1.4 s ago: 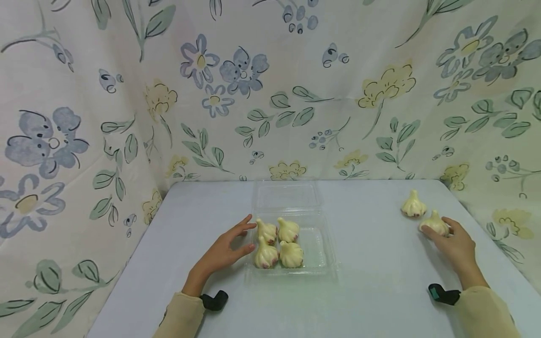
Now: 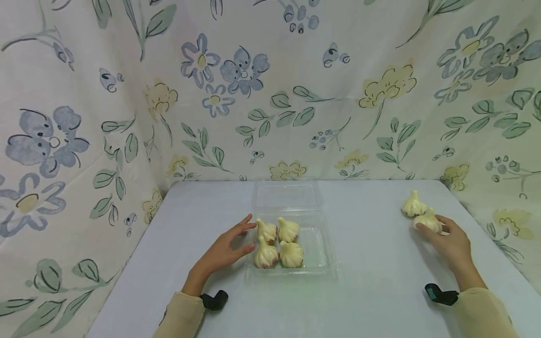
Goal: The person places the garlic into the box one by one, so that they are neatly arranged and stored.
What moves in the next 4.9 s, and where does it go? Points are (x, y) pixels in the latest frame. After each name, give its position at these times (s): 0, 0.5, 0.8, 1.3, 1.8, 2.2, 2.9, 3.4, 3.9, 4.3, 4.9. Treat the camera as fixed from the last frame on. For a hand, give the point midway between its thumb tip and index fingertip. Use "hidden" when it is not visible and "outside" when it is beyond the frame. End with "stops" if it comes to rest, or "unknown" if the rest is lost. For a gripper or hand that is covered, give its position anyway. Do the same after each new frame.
garlic bulb: (428, 223) (409, 217) (393, 214) (373, 214) (360, 214) (346, 216) (326, 220) (318, 225) (313, 230) (312, 232) (309, 233)
right hand: (433, 221) (412, 216) (394, 212) (375, 211) (362, 211) (347, 214) (325, 220) (316, 225) (310, 231) (308, 233) (306, 234)

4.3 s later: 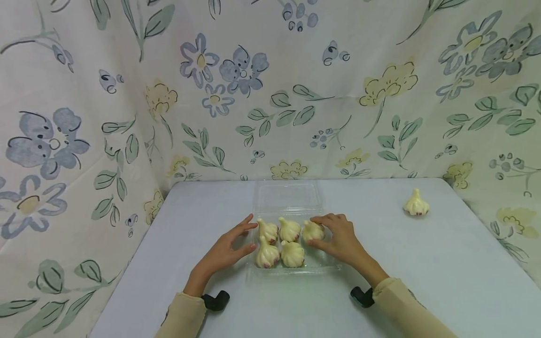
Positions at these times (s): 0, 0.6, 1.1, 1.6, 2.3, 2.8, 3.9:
right hand: (309, 233) (307, 234) (307, 232) (308, 231) (321, 222) (341, 219) (373, 214)

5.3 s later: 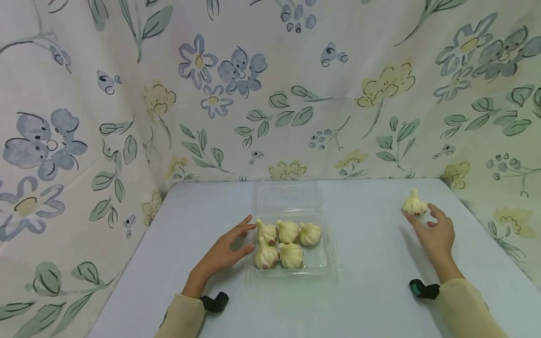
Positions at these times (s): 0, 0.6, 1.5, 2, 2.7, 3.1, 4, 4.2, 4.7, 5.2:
garlic bulb: (414, 205) (414, 205) (415, 204) (414, 206) (410, 205) (397, 200) (366, 204) (358, 208) (349, 212) (338, 219)
right hand: (422, 211) (423, 208) (417, 204) (417, 206) (413, 206) (399, 201) (368, 206) (360, 210) (351, 214) (339, 220)

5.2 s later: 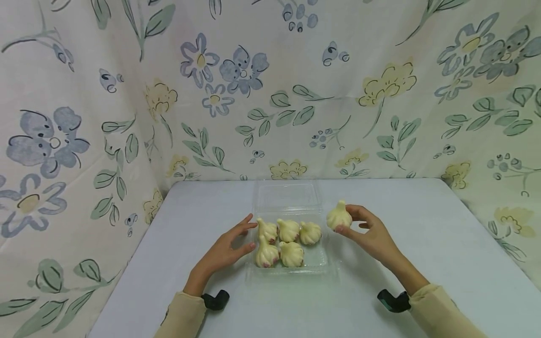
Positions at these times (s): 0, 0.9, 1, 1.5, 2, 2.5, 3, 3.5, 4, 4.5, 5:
garlic bulb: (339, 218) (321, 239) (320, 240) (316, 247) (315, 250) stops
right hand: (340, 219) (321, 241) (320, 242) (315, 249) (312, 252) (311, 253) (313, 253) (320, 228) (330, 209) (325, 201) (322, 198)

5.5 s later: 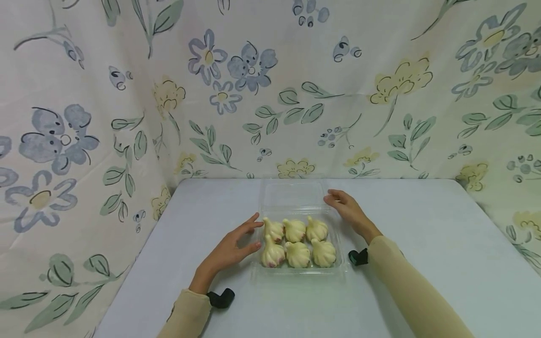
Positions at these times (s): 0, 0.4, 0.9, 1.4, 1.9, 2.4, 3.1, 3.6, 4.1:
right hand: (326, 195) (327, 193) (328, 189) (329, 188) (333, 191) (336, 198) (343, 218) (342, 226) (345, 232)

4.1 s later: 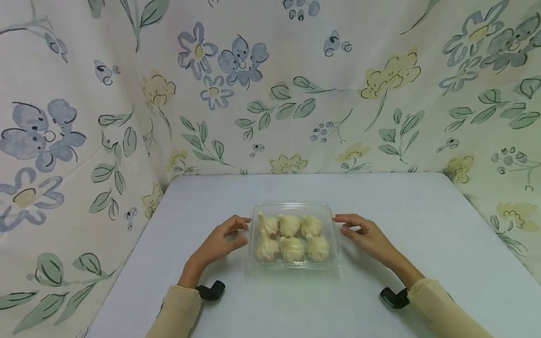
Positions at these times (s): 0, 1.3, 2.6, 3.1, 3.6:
garlic bulb: (311, 226) (311, 226) (313, 219) (313, 215) (312, 215)
garlic bulb: (318, 249) (318, 249) (318, 241) (317, 237) (317, 236)
clear plastic clamshell box: (292, 237) (292, 237) (293, 228) (293, 225) (293, 224)
left hand: (246, 235) (247, 260) (252, 247) (252, 241) (250, 248)
right hand: (337, 226) (334, 249) (335, 246) (334, 240) (335, 241)

